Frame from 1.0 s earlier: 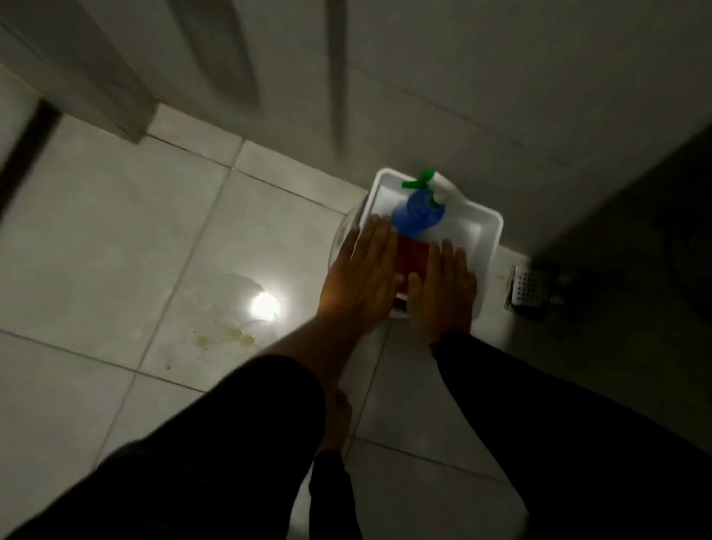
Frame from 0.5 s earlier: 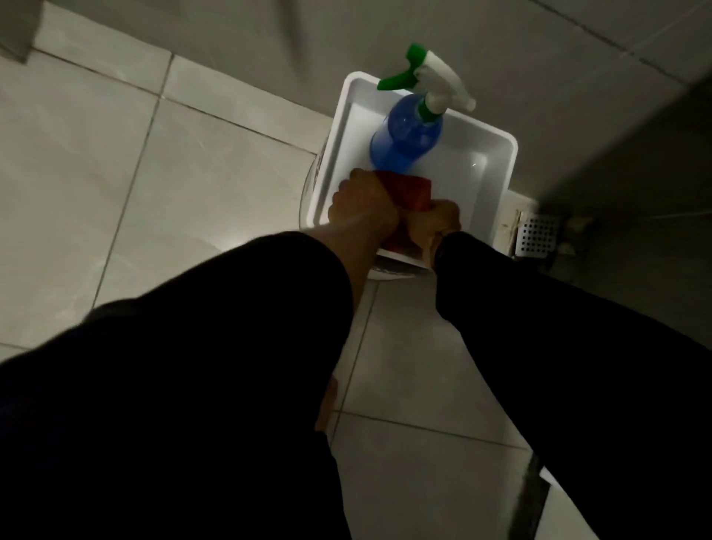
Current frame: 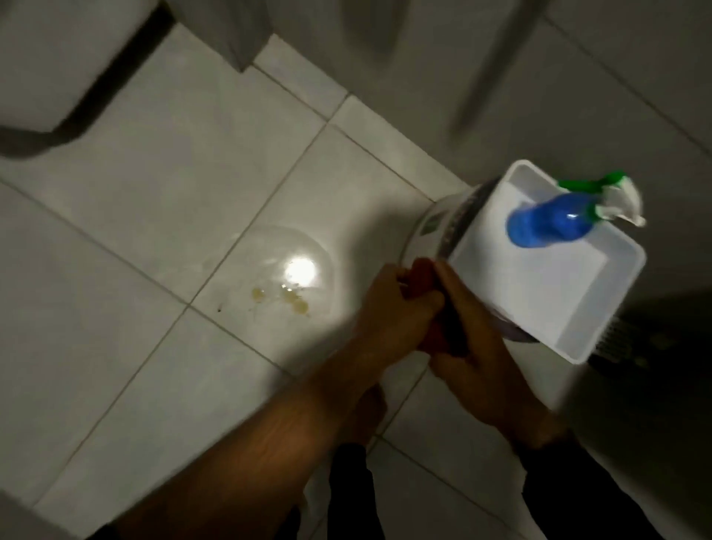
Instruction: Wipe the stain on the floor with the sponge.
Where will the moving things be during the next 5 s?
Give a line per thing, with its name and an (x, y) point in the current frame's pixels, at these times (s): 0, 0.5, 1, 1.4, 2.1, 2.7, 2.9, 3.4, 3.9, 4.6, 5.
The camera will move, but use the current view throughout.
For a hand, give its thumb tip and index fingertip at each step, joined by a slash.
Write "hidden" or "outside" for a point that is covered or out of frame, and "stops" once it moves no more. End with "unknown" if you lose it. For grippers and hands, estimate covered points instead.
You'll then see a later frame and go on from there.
red sponge: (429, 305) (266, 275) (227, 264) (249, 290) (264, 347) (330, 299) (270, 262) (251, 252) (218, 234) (266, 357) (266, 368)
left hand: (438, 293)/(421, 279) (201, 307)/(203, 307) (204, 335)/(176, 322) stops
right hand: (423, 354)/(428, 276) (265, 277)/(268, 250) (224, 285)/(209, 252) (245, 305)/(227, 282) (265, 365)/(253, 339) (316, 299)/(328, 272) (267, 288)/(271, 260) (247, 268)/(247, 238) (216, 260)/(214, 229) (269, 378)/(244, 357) (263, 395)/(243, 367)

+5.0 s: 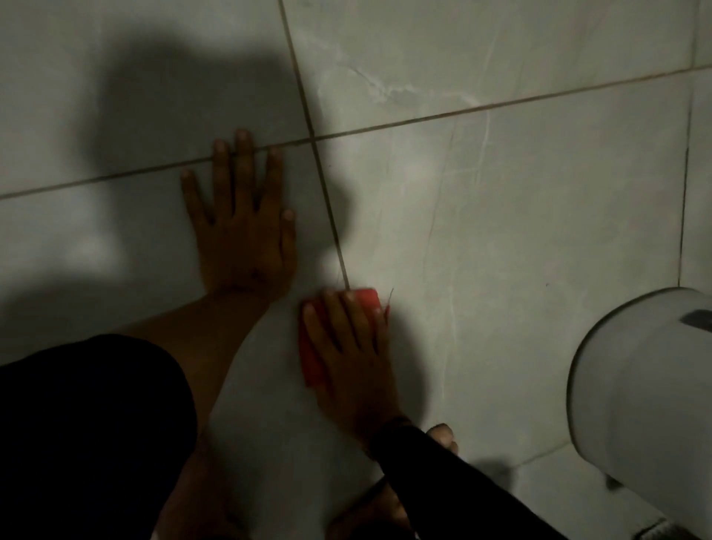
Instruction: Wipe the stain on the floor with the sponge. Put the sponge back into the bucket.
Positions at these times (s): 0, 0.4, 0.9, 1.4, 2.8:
red sponge: (342, 335) (353, 333) (532, 136) (461, 370) outside
left hand: (281, 212)/(260, 150) (282, 211)/(261, 149) (281, 211)/(262, 150) (284, 221)/(269, 156) outside
right hand: (306, 371)/(308, 307) (318, 364)/(323, 303) (475, 137)/(517, 100) (443, 379)/(444, 344) outside

